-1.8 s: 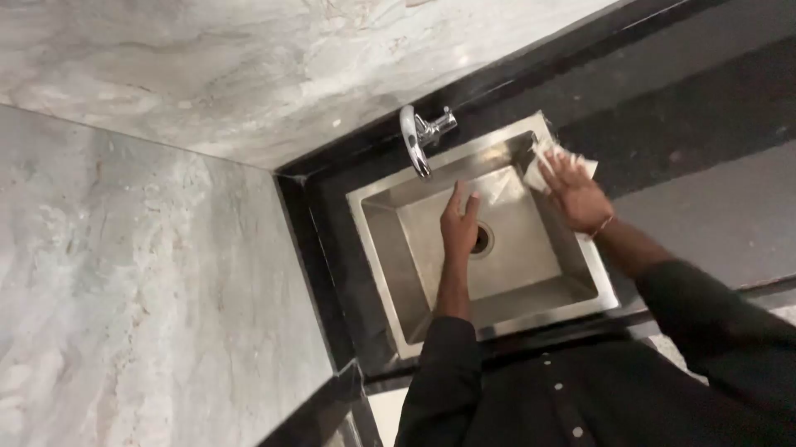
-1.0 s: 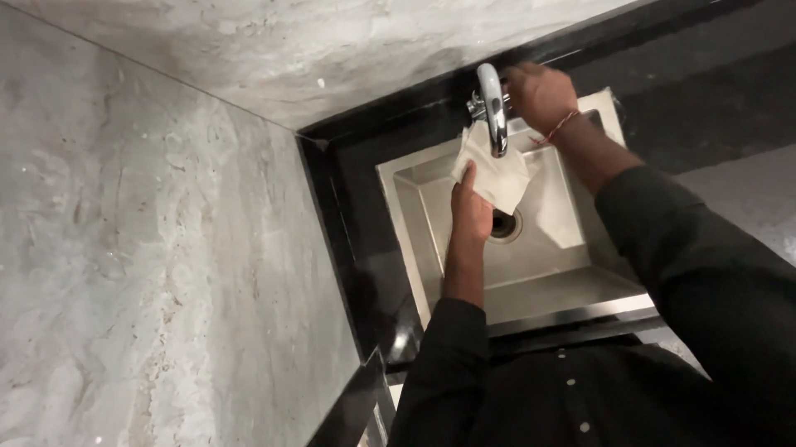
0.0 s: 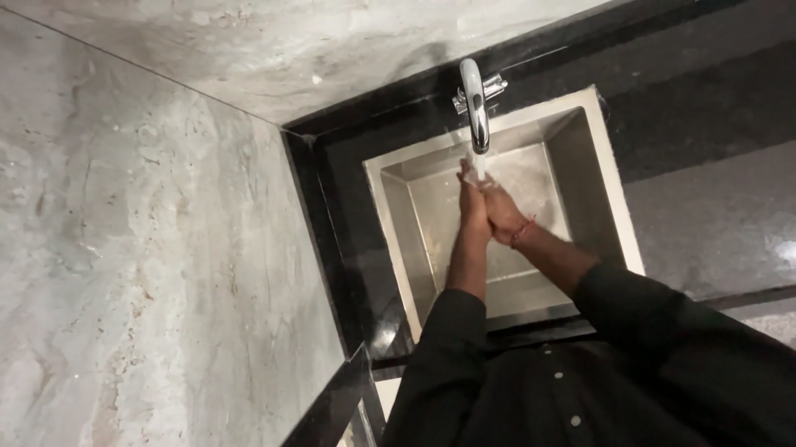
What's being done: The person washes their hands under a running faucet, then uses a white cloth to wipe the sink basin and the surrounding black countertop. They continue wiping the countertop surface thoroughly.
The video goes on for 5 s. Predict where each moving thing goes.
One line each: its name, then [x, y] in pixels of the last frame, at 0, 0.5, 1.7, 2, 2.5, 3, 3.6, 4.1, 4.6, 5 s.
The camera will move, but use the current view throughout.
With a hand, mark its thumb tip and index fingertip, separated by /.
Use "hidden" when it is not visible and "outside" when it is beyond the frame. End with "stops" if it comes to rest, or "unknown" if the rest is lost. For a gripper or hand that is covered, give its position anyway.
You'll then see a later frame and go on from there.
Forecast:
white cloth: [478, 178] [474, 172] [472, 179] [474, 184] [477, 191] [481, 199] [473, 191] [467, 184] [479, 180] [476, 171]
left hand: [465, 164]/[480, 164] [462, 168]/[480, 167] [456, 177]/[476, 177] [449, 147]/[436, 134] [490, 153]/[474, 117] [467, 196]/[485, 190] [480, 175]/[503, 175] [465, 177]/[470, 176] [469, 160]/[478, 167] [461, 152]/[469, 152]
right hand: [473, 195]/[466, 187] [472, 177]/[465, 170] [471, 199]/[470, 185] [496, 192]/[498, 199] [511, 179]/[500, 188] [478, 187]/[477, 200] [479, 184]/[481, 170] [497, 172]/[498, 165] [494, 75]/[502, 78] [494, 117]/[500, 111]

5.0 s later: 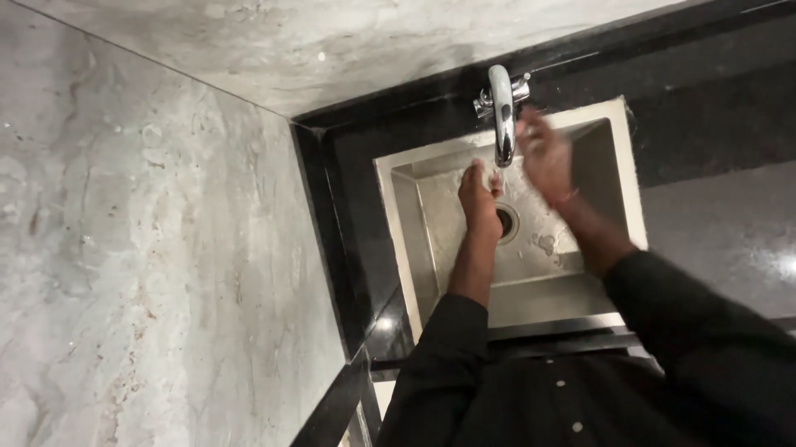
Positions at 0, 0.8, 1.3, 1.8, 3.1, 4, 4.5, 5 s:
white cloth: [490, 184] [387, 169] [358, 141] [432, 149] [466, 169] [435, 140] [557, 104] [551, 118]
left hand: [477, 164]/[484, 163] [451, 225]/[443, 221] [460, 226]/[455, 216] [453, 219]/[446, 205] [452, 209]/[450, 198] [447, 222]/[444, 212] [460, 217]/[457, 205] [455, 220]/[454, 211]
right hand: [517, 132]/[523, 125] [393, 180]/[382, 155] [368, 155]/[361, 149] [445, 161]/[430, 148] [485, 180]/[468, 171] [451, 160]/[432, 141] [555, 132]/[550, 104] [552, 133]/[544, 109]

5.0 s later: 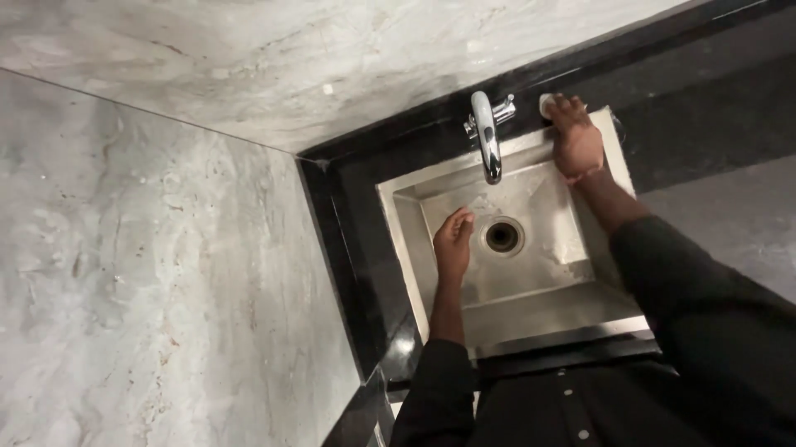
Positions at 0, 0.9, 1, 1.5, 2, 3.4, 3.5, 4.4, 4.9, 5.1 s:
white cloth: [551, 106] [495, 132] [482, 165] [484, 131] [328, 256] [433, 139] [454, 140] [492, 134] [485, 158] [555, 112]
left hand: [469, 217]/[467, 209] [464, 218]/[460, 207] [460, 219]/[456, 208] [455, 239]/[447, 222] [446, 261]/[432, 244] [450, 249]/[438, 228] [453, 245]/[439, 228] [460, 232]/[448, 215] stops
right hand: [554, 120]/[543, 97] [521, 154]/[486, 138] [501, 177]/[474, 172] [496, 153]/[478, 143] [358, 273]/[328, 267] [449, 164]/[429, 141] [467, 161]/[455, 143] [507, 148]/[491, 134] [501, 173]/[475, 163] [559, 139]/[540, 120]

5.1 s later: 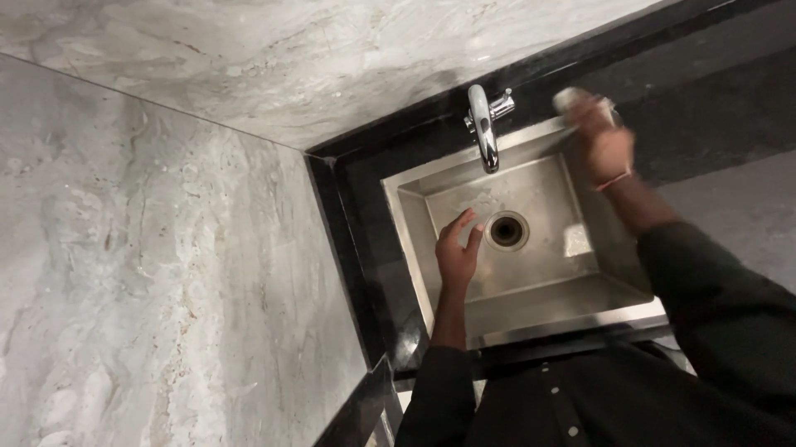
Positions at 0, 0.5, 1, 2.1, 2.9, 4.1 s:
white cloth: [576, 104] [560, 110] [501, 149] hidden hidden hidden
left hand: [481, 226]/[469, 209] [522, 214]/[513, 194] [512, 208]/[502, 188] [497, 159]/[523, 156] [488, 150]/[450, 119] [546, 172]/[523, 163]
right hand: [580, 131]/[561, 112] [565, 134]/[549, 117] [515, 163]/[496, 157] [521, 131]/[512, 172] [455, 152]/[466, 172] [489, 190]/[512, 191]

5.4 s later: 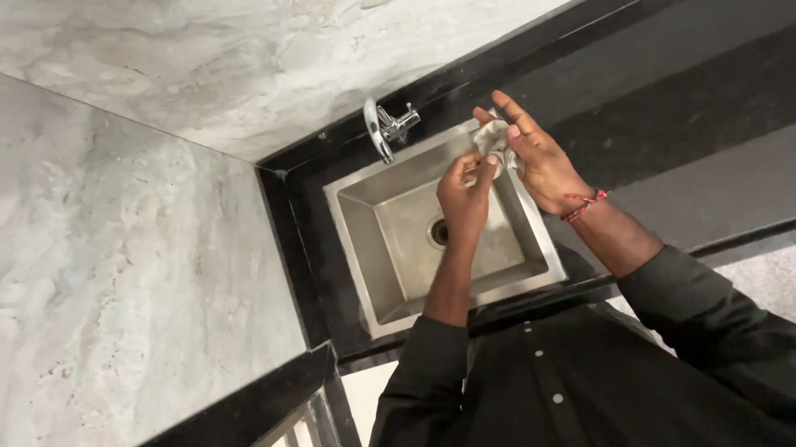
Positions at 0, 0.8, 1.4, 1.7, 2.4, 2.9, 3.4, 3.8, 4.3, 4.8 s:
white cloth: [494, 147] [535, 139] [551, 175] [548, 149] [471, 97] [453, 119] [466, 110] [543, 109] [586, 216] [598, 143]
left hand: [493, 160]/[485, 155] [505, 151]/[510, 135] [523, 201]/[516, 189] [515, 202]/[508, 190] [493, 196]/[484, 184] [492, 200]/[486, 189] [494, 200]/[488, 187] [514, 183]/[503, 167] [537, 174]/[521, 146] [543, 168]/[531, 142]
right hand: [511, 125]/[494, 95] [565, 126]/[557, 119] [538, 179]/[554, 149] [520, 161]/[530, 127] [448, 114]/[449, 83] [443, 136]/[440, 121] [452, 134]/[442, 113] [522, 130]/[516, 102] [562, 238]/[560, 206] [570, 162]/[568, 133]

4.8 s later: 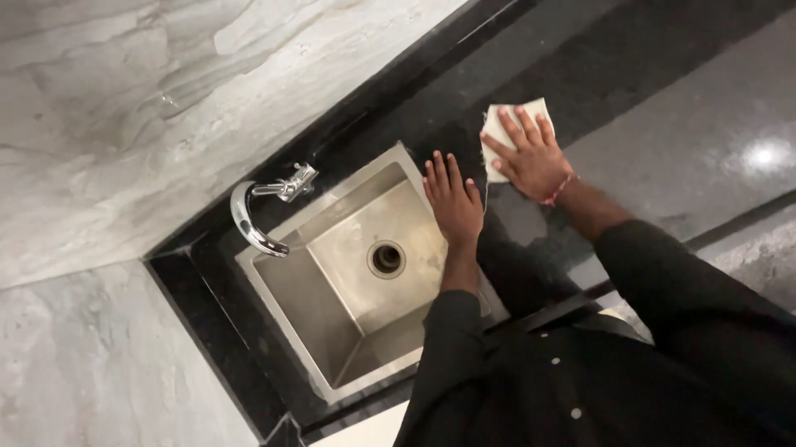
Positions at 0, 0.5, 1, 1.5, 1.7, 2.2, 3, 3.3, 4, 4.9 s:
white cloth: [516, 138] [480, 71] [531, 173] [560, 210] [551, 166] [524, 52] [597, 192] [597, 200] [575, 46] [633, 146]
left hand: [468, 177]/[449, 153] [475, 171]/[451, 147] [473, 170]/[453, 145] [490, 163]/[472, 137] [492, 162]/[473, 136] [503, 165]/[476, 141] [497, 164]/[470, 141] [508, 154]/[482, 131] [548, 134]/[519, 112] [539, 133]/[512, 109]
right hand: [494, 164]/[483, 134] [459, 102]/[448, 69] [519, 203]/[506, 165] [539, 237]/[534, 198] [530, 190]/[524, 153] [499, 81]/[494, 41] [574, 219]/[568, 180] [575, 227]/[569, 189] [547, 73]/[545, 31] [602, 171]/[605, 130]

